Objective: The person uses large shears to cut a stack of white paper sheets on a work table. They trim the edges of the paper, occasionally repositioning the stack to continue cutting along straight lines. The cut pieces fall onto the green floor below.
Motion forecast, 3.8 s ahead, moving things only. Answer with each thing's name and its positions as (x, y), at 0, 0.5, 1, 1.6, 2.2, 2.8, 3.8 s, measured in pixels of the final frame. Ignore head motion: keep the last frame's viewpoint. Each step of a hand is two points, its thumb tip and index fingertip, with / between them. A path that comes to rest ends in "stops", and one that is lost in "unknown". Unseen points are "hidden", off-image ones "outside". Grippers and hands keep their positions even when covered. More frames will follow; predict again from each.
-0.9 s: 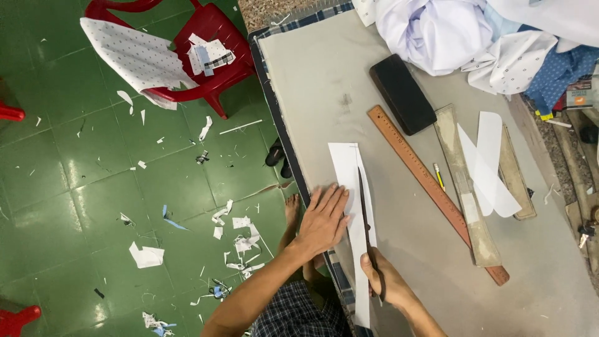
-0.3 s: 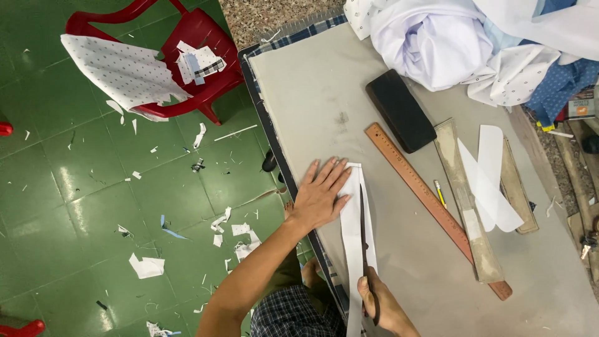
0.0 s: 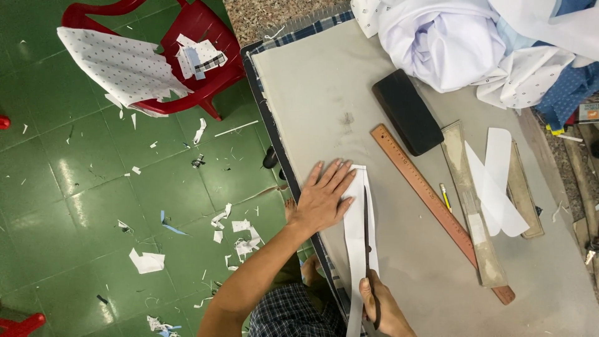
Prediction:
large black shears: (368, 252) (367, 252) (366, 231) (468, 249) (519, 255) (527, 273) (527, 273)
long white paper strip: (356, 248) (355, 247) (354, 243) (363, 237) (369, 242) (361, 235) (361, 235)
left hand: (354, 199)/(356, 170) (354, 198)/(356, 170) (353, 198)/(354, 169) (353, 177)/(344, 144) (436, 316)/(446, 280) (349, 236)/(370, 207) (356, 240)/(372, 210)
right hand: (362, 276)/(357, 287) (361, 275)/(358, 290) (357, 254)/(357, 263) (439, 269)/(455, 266) (484, 283)/(505, 273) (435, 315)/(451, 320) (433, 319)/(448, 322)

